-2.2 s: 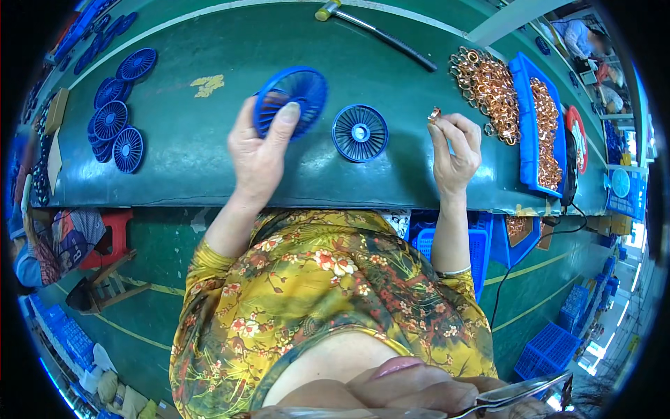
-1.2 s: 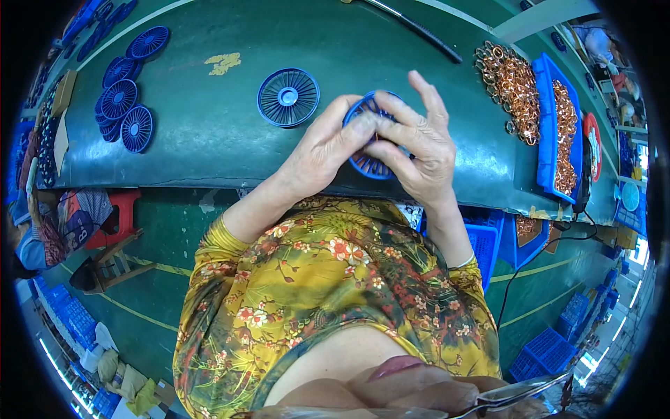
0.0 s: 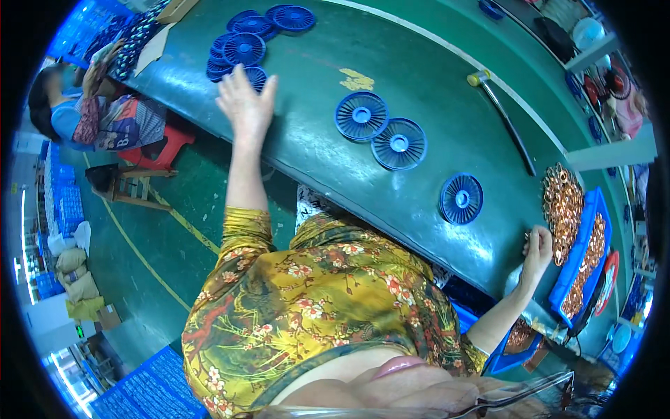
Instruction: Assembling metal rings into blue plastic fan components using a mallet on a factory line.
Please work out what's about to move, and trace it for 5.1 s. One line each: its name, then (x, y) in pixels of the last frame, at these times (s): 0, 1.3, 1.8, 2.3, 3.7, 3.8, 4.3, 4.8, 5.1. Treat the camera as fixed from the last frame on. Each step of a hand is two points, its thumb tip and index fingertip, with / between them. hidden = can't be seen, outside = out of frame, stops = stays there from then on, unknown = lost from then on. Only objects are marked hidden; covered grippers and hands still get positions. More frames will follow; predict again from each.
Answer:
blue plastic fan grille: (249, 81) (473, 191) (469, 189) (470, 214) (490, 231) stops
blue plastic fan grille: hidden (248, 80) (248, 80) (248, 80) (248, 80) (248, 80) (235, 77) (356, 97) (461, 180)
copper metal ring: (528, 237) (501, 228) hidden hidden hidden hidden hidden hidden hidden
copper metal ring: hidden hidden hidden hidden hidden hidden (537, 218) (511, 212) (468, 200)
left hand: (275, 79)/(239, 65) (458, 168)/(460, 169) (454, 201)/(452, 184) (465, 207)/(474, 188) (472, 240)/(491, 224) (460, 196)/(476, 174) (245, 72)/(216, 69) (341, 87)/(337, 93) (444, 153)/(445, 158)
right hand: (535, 230)/(534, 228) (490, 232)/(502, 238) (466, 195)/(473, 200) (463, 214)/(471, 198) (546, 214)/(546, 219) (550, 219)/(549, 224) (532, 220)/(534, 222) (499, 215)/(510, 218) (457, 207)/(470, 210)

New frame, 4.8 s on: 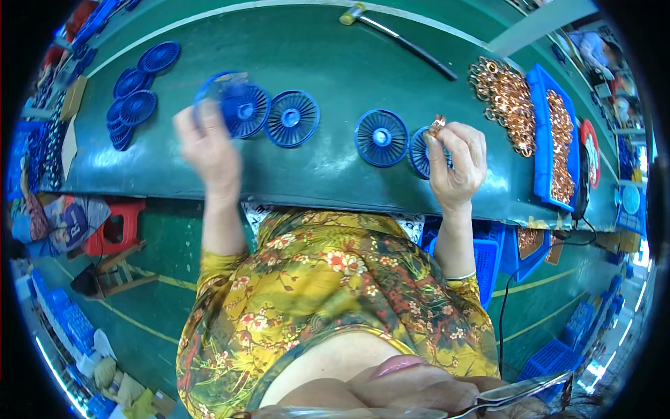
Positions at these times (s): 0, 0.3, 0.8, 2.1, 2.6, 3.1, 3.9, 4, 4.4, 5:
blue plastic fan grille: (222, 103) (355, 123) (364, 120) (339, 120) (213, 105) (208, 108) stops
blue plastic fan grille: (137, 107) (137, 107) (137, 107) (137, 107) (137, 107) (137, 107) (142, 103) (143, 107) (192, 109) (240, 110)
copper metal ring: (437, 126) (375, 137) (371, 123) (344, 126) hidden hidden hidden hidden hidden hidden
copper metal ring: hidden hidden hidden hidden hidden (456, 115) (437, 103) (441, 102) (461, 115) (496, 108)
left hand: (206, 101)/(210, 108) (324, 106)/(334, 109) (353, 139)/(343, 119) (326, 127)/(317, 101) (219, 104)/(208, 92) (146, 109)/(121, 106) (148, 107)/(136, 109) (150, 110)/(139, 112) (189, 118)/(183, 117) (244, 122)/(233, 113)
right hand: (426, 135)/(438, 132) (369, 151)/(380, 148) (365, 133)/(379, 126) (407, 116)/(413, 94) (483, 115)/(483, 119) (475, 115)/(478, 117) (435, 105)/(440, 110) (452, 101)/(446, 106) (479, 118)/(465, 118) (495, 106)/(491, 109)

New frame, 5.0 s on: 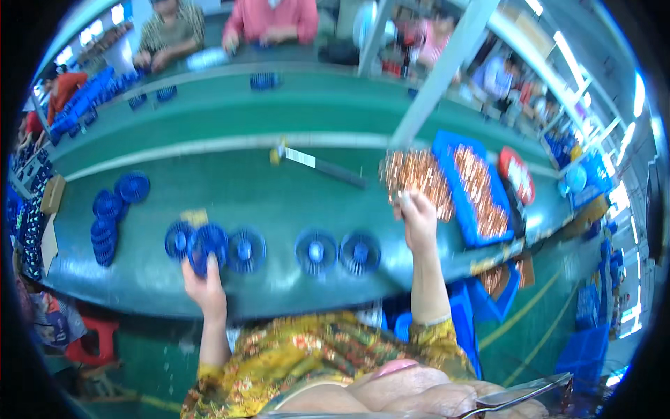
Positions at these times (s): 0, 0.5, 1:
right hand: (400, 195)/(398, 199) outside outside

